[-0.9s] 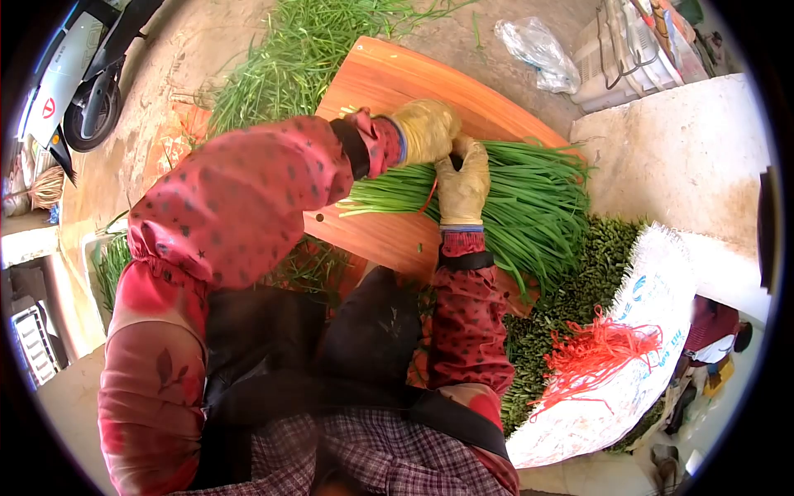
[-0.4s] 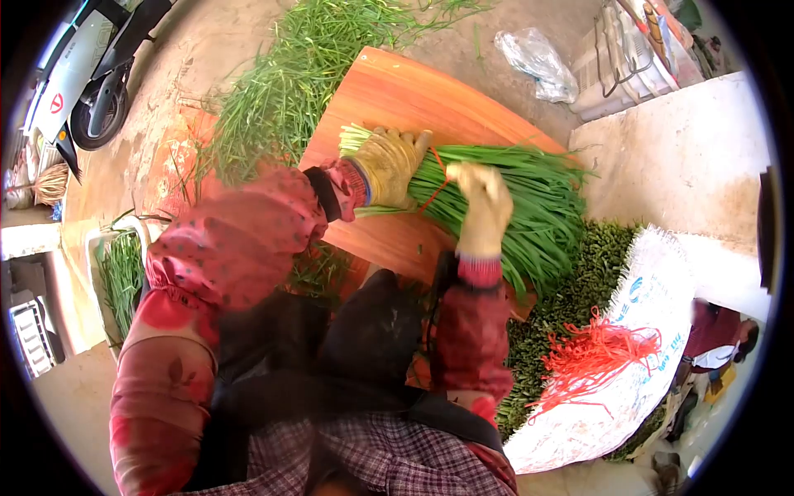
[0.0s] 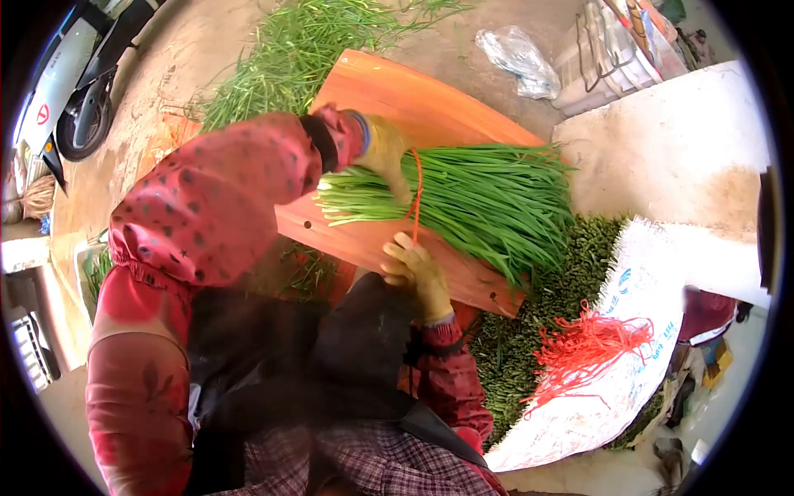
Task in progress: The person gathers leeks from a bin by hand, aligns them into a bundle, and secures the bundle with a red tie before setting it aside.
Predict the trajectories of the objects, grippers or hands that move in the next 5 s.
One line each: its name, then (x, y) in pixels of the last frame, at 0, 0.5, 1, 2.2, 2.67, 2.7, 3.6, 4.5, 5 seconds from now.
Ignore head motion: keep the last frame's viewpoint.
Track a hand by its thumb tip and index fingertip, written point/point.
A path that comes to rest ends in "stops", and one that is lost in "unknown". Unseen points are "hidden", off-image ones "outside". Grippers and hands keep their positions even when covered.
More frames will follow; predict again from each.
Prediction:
bundle of green leeks: (457, 192) (447, 208) (469, 119) (419, 166) (418, 181) (409, 181) (371, 185) (421, 176) (429, 173)
red tie: (418, 192) (410, 229) hidden (411, 185) (418, 179) (418, 177) (388, 195) (398, 160) (398, 170)
left hand: (401, 201)/(406, 147) (398, 263)/(417, 164) (384, 218)/(397, 122) (384, 246)/(370, 162) (349, 224)/(381, 142) (344, 224)/(383, 140) (252, 121)/(296, 115) (366, 197)/(382, 121) (370, 202)/(393, 123)
right hand: (410, 251)/(398, 244) (394, 255)/(419, 217) (440, 190)/(450, 160) (422, 208)/(422, 192) (405, 179)/(392, 180) (405, 175)/(392, 177) (410, 166)/(397, 191) (408, 123)/(399, 114) (421, 185)/(418, 164)

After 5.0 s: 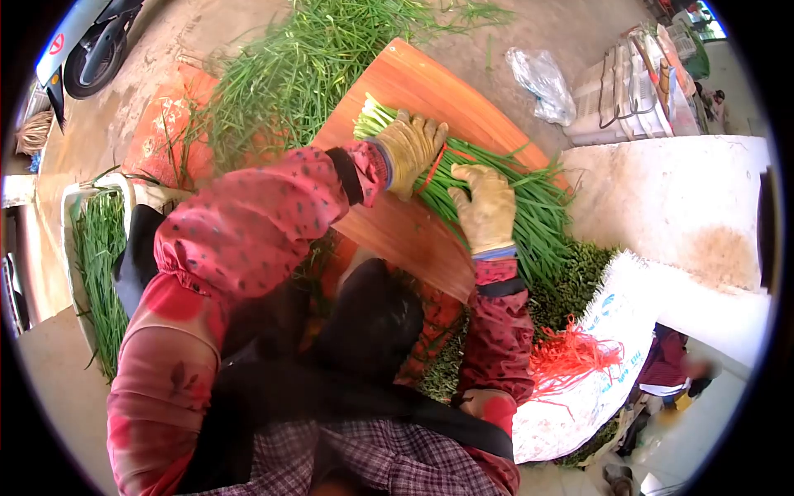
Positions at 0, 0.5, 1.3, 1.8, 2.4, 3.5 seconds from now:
bundle of green leeks: (465, 177) (465, 180) (478, 194) (465, 193) (332, 164) (193, 219)
red tie: (435, 167) (433, 169) (460, 162) (433, 187) (324, 149) (193, 117)
left hand: (402, 192)/(439, 123) (403, 189)/(440, 125) (415, 188)/(424, 149) (409, 212)/(441, 165) (291, 178)/(324, 157) (108, 155)/(189, 108)
right hand: (457, 186)/(459, 167) (450, 200)/(459, 198) (460, 163)/(440, 157) (442, 220)/(476, 170) (327, 212)/(336, 144) (297, 343)/(310, 301)

